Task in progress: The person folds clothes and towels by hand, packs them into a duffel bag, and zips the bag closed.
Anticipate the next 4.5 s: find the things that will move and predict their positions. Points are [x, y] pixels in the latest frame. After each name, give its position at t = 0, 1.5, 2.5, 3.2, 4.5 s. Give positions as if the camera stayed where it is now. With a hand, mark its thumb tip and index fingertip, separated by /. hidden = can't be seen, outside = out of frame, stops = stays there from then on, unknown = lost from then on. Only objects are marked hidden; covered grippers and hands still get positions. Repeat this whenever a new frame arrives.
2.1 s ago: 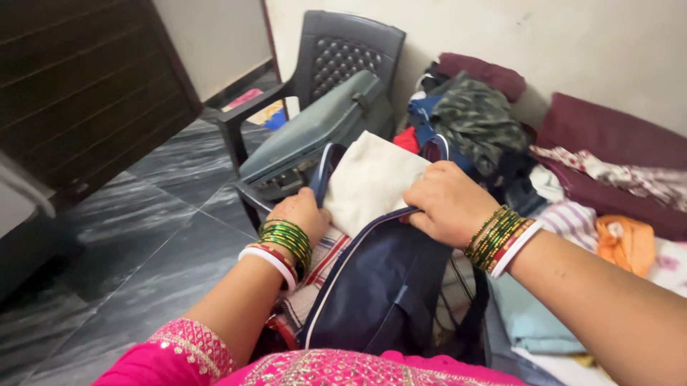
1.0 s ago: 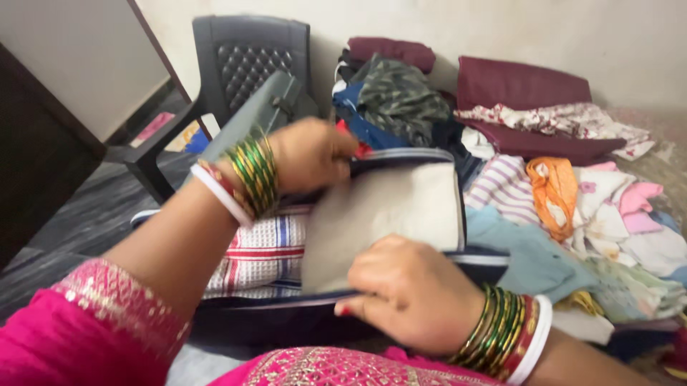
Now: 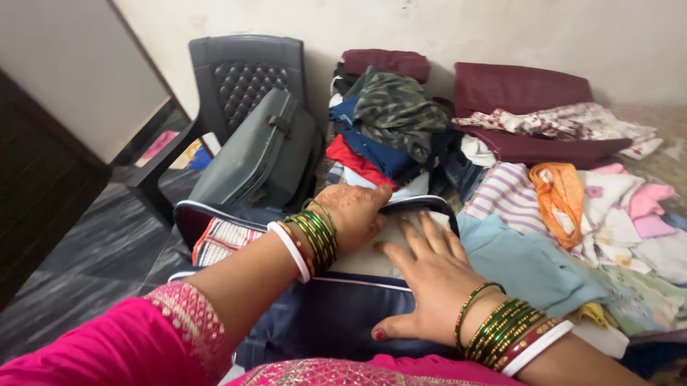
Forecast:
navy duffel bag with white piping: [322, 281] [295, 312] [315, 303] [305, 304] [300, 298]
left hand: [381, 220]/[382, 200] [370, 340]/[373, 309] [416, 377]/[429, 319] [400, 331]/[393, 313] [417, 284]/[413, 279]
right hand: [373, 334]/[382, 243] [423, 298]/[426, 299] [466, 307]/[463, 308] [472, 313]/[468, 313] [438, 297]/[437, 283]

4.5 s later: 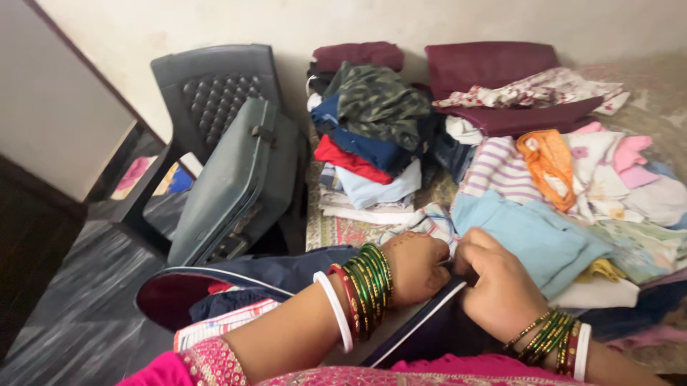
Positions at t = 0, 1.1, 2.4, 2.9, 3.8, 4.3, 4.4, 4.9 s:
navy duffel bag with white piping: [327, 306] [321, 313] [313, 309] [304, 311] [292, 294] [275, 295] [272, 299] [284, 284]
left hand: [442, 275]/[436, 269] [422, 284]/[430, 265] [428, 292]/[410, 279] [384, 375]/[375, 291] [331, 258]/[323, 228] [345, 251]/[343, 230] [339, 256]/[348, 232] [343, 270]/[351, 241]
right hand: [465, 284]/[463, 271] [464, 285]/[457, 283] [474, 276]/[468, 283] [408, 268]/[408, 278] [394, 314]/[367, 281] [348, 286]/[348, 274] [337, 275]/[340, 267] [349, 261]/[366, 244]

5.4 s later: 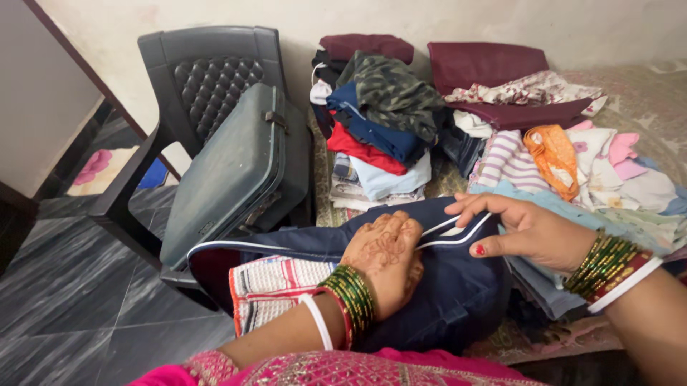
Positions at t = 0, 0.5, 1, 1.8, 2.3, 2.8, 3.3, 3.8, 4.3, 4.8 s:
navy duffel bag with white piping: [360, 277] [359, 280] [364, 275] [369, 279] [372, 280] [372, 277] [371, 273] [375, 273] [371, 276] [371, 281]
left hand: [415, 261]/[413, 236] [451, 266]/[427, 249] [447, 254]/[437, 238] [446, 249]/[425, 246] [441, 264]/[433, 246] [477, 236]/[464, 227] [481, 229]/[453, 223] [458, 250]/[447, 213] [430, 264]/[409, 248] [434, 256]/[416, 245]
right hand: [475, 251]/[461, 227] [459, 254]/[460, 248] [487, 252]/[475, 237] [502, 209]/[490, 212] [494, 210]/[487, 208] [473, 216]/[476, 210] [482, 209]/[486, 202] [460, 230]/[450, 214] [448, 233]/[443, 227] [457, 228]/[464, 230]

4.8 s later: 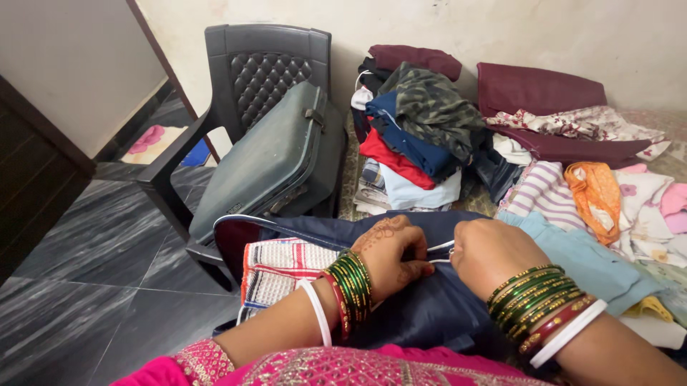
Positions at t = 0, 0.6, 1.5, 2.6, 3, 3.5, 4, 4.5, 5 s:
left hand: [431, 272]/[416, 258] [402, 305]/[396, 275] [360, 262]/[361, 241] [301, 258]/[339, 214] [303, 242]/[315, 215] [303, 269]/[306, 245] [308, 245]/[311, 266] [293, 296]/[300, 261] [310, 277]/[323, 230]
right hand: [461, 249]/[469, 253] [430, 251]/[441, 260] [396, 347]/[387, 304] [369, 297]/[361, 272] [282, 352]/[272, 307] [277, 350]/[282, 302] [262, 293]/[293, 273] [291, 273]/[311, 262] [434, 304]/[442, 259]

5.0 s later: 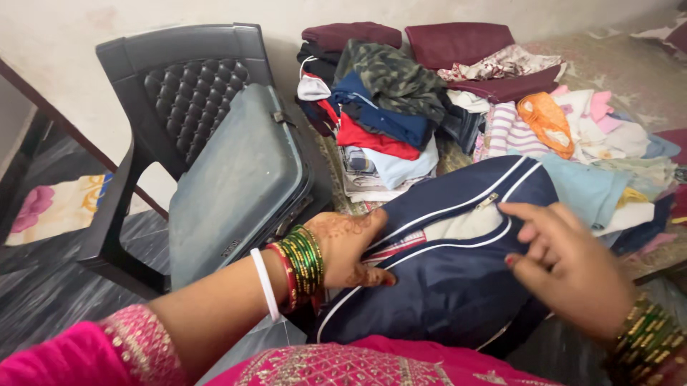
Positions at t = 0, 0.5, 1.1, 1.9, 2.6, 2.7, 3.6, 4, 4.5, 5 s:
left hand: [387, 281]/[372, 230] [442, 267]/[415, 245] [445, 249]/[421, 232] [436, 234]/[422, 238] [456, 228]/[433, 237] [464, 238]/[424, 242] [459, 230]/[438, 223] [430, 261]/[413, 217] [359, 262]/[353, 218] [347, 257]/[342, 219]
right hand: [517, 258]/[510, 216] [470, 248]/[475, 237] [451, 232]/[459, 209] [479, 203]/[479, 168] [491, 191]/[492, 182] [489, 200]/[492, 187] [467, 206]/[469, 198] [440, 231]/[444, 227] [426, 277]/[465, 287] [479, 272]/[471, 316]

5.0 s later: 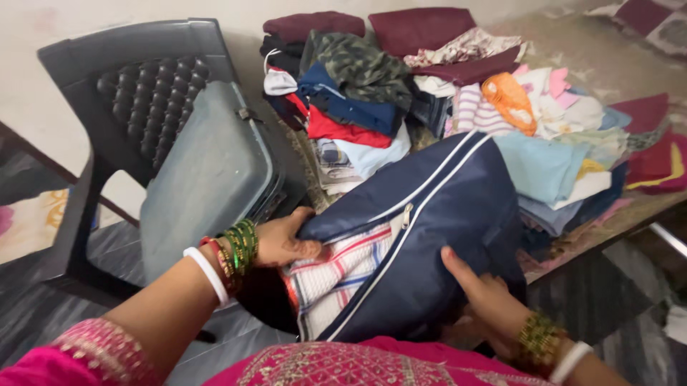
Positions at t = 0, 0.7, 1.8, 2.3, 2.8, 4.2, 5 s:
navy duffel bag with white piping: [403, 241] [446, 235] [437, 253] [437, 251] [433, 230] [437, 231] [437, 226]
left hand: [322, 253]/[315, 216] [421, 277]/[366, 243] [426, 292]/[410, 229] [434, 250]/[422, 242] [432, 265]/[416, 227] [448, 245]/[427, 213] [433, 241]/[457, 196]
right hand: [451, 254]/[447, 298] [479, 199]/[468, 226] [444, 268]/[448, 281] [417, 293]/[430, 303] [443, 228]/[452, 240] [460, 205]/[468, 198] [464, 195]/[472, 190]

